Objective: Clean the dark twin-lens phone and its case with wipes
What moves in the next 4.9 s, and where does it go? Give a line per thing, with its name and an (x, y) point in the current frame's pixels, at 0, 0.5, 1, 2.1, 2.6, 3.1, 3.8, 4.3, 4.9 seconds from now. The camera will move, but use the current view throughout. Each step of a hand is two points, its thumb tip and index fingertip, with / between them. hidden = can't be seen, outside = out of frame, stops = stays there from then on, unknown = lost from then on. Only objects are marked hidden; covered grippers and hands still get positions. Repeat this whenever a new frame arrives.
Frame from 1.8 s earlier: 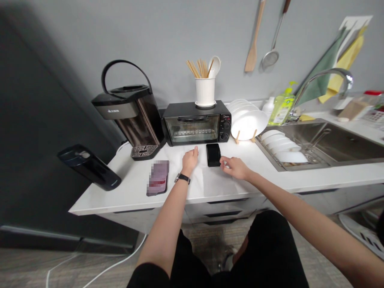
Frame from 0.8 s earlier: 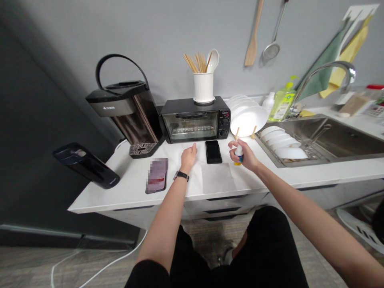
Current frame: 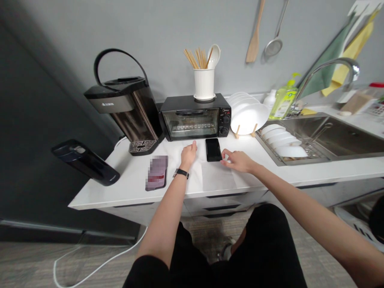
small white spray bottle with blue label: (228, 159) (228, 159) (237, 165) (238, 140) (234, 140) stops
left hand: (194, 142)/(197, 153) (194, 142)/(197, 153) (203, 145)/(203, 152) (205, 164)/(205, 157) (204, 163)/(204, 159) (221, 150)/(206, 143) (209, 155)/(203, 147) (210, 156)/(207, 142) (212, 156)/(209, 141)
right hand: (221, 161)/(223, 159) (222, 161)/(224, 157) (228, 165)/(233, 165) (232, 141)/(234, 143) (228, 144)/(233, 140) (238, 151)/(245, 138) (229, 158)/(224, 155) (212, 137)/(210, 130) (220, 132)/(214, 139)

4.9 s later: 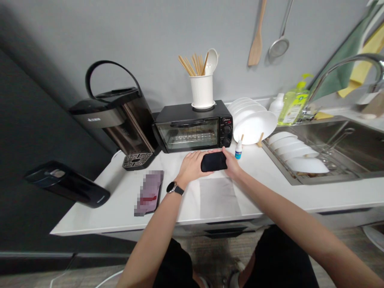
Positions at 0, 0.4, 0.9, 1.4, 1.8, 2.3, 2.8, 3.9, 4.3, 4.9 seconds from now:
black smartphone: (214, 162) (214, 162) (212, 158) (210, 156) (210, 156) (209, 156) (210, 156) (211, 156) (211, 156) (194, 149)
left hand: (213, 172)/(209, 154) (213, 172)/(210, 155) (211, 169)/(207, 150) (212, 168)/(204, 148) (209, 166)/(205, 147) (209, 166)/(205, 146) (213, 169)/(206, 147) (211, 166)/(207, 146) (211, 166)/(208, 147) (201, 154)/(188, 137)
right hand: (222, 145)/(215, 153) (221, 146)/(214, 150) (223, 143)/(211, 149) (217, 149)/(214, 148) (218, 149)/(215, 150) (218, 148)/(215, 149) (219, 149)/(218, 146) (218, 148)/(216, 146) (216, 151)/(216, 148) (215, 153)/(219, 148)

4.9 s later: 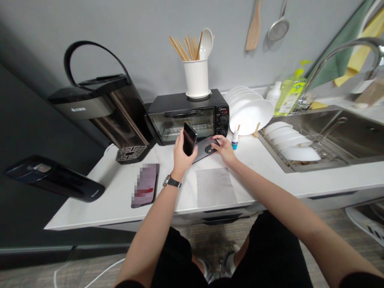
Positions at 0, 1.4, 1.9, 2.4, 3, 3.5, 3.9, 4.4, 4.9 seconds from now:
black smartphone: (189, 139) (205, 155) (203, 156) (201, 160) stops
dark translucent phone case: (205, 148) (216, 166) (211, 169) (203, 171) (217, 183) (207, 188) (220, 179) (211, 186) (221, 181)
white cleaning wipe: (215, 187) (215, 187) (215, 187) (215, 187) (233, 160) (221, 172) (205, 185) (224, 173) (203, 181)
left hand: (196, 146)/(183, 128) (208, 160)/(209, 147) (207, 157)/(211, 151) (201, 189)/(194, 166) (212, 197)/(205, 172) (208, 200)/(201, 169) (201, 197)/(201, 170) (212, 199)/(203, 169) (198, 195)/(203, 172)
right hand: (211, 144)/(215, 139) (218, 147)/(216, 144) (214, 148)/(212, 146) (215, 162)/(213, 152) (235, 168)/(234, 166) (214, 188)/(213, 178) (200, 206)/(196, 200) (226, 189)/(225, 176) (194, 198)/(198, 190)

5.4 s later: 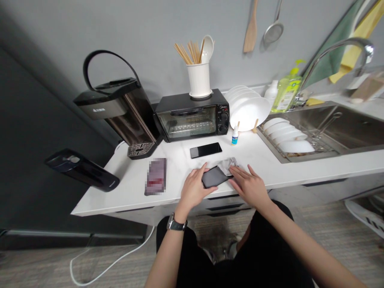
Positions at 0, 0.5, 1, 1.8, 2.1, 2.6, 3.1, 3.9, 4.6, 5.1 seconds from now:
dark translucent phone case: (215, 176) (209, 177) (223, 170) (223, 172) (223, 171) (214, 176) (223, 171) (212, 178) (222, 169) (212, 177)
white cleaning wipe: (228, 165) (218, 165) (211, 176) (207, 172) (209, 177) (226, 163) (208, 176) (221, 162) (210, 178) (218, 161)
left hand: (215, 189)/(208, 163) (208, 186)/(207, 162) (213, 188)/(207, 163) (203, 184)/(205, 163) (209, 188)/(206, 163) (215, 189)/(208, 162) (206, 187)/(207, 164) (214, 189)/(208, 162) stops
right hand: (229, 182)/(227, 171) (206, 178)/(214, 168) (217, 190)/(212, 183) (198, 186)/(201, 180) (211, 190)/(207, 187) (220, 177)/(224, 166) (195, 196)/(199, 187) (214, 173)/(219, 166) (215, 191)/(210, 187) (215, 174)/(217, 166)

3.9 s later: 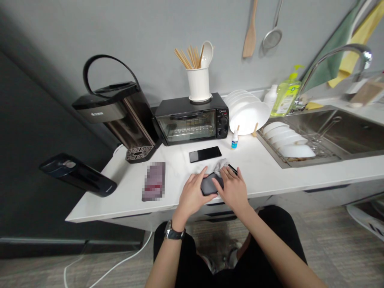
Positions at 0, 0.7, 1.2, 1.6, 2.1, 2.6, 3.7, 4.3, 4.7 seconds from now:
dark translucent phone case: (212, 183) (222, 174) (212, 183) (221, 174) (214, 181) (222, 175) (222, 174) (211, 181) (221, 175)
white cleaning wipe: (221, 167) (209, 183) (217, 166) (207, 185) (225, 166) (207, 180) (207, 181) (217, 169) (206, 180)
left hand: (213, 195)/(207, 167) (211, 194)/(205, 167) (214, 193)/(208, 166) (208, 192)/(206, 167) (215, 193)/(208, 166) (206, 191)/(206, 168) (206, 191)/(206, 168) (213, 191)/(208, 167) (204, 192)/(205, 168)
right hand: (214, 179)/(219, 171) (214, 197)/(209, 193) (214, 180)/(216, 171) (206, 199)/(204, 195) (223, 180)/(225, 171) (200, 199)/(201, 193) (204, 197)/(202, 191) (216, 178)/(221, 169) (200, 198)/(200, 192)

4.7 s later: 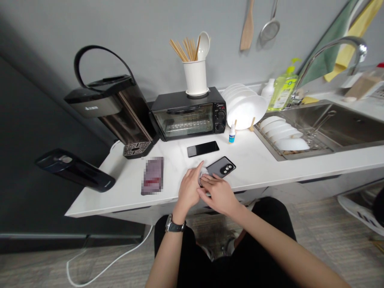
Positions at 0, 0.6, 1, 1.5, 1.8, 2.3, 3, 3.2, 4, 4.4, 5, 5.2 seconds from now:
dark translucent phone case: (219, 168) (211, 173) (220, 168) (213, 175) (209, 176) (219, 169) (219, 170) (211, 177) (211, 177) (221, 165) (210, 176) (219, 167)
white cleaning wipe: (204, 173) (224, 162) (204, 175) (223, 164) (214, 163) (207, 178) (203, 175) (219, 162) (217, 164) (212, 170) (218, 166) (210, 177)
left hand: (203, 185)/(203, 161) (213, 185)/(206, 161) (204, 184)/(203, 161) (213, 187)/(207, 161) (210, 185)/(206, 161) (209, 186)/(204, 162) (205, 184)/(205, 162) (213, 186)/(207, 162) stops
right hand: (199, 190)/(198, 185) (219, 176)/(223, 164) (196, 190)/(201, 179) (225, 178)/(224, 167) (208, 178)/(216, 165) (211, 190)/(207, 183) (198, 194)/(199, 184) (219, 175)/(217, 167) (216, 178)/(216, 167) (211, 186)/(211, 172) (213, 181)/(214, 167) (213, 186)/(211, 174)

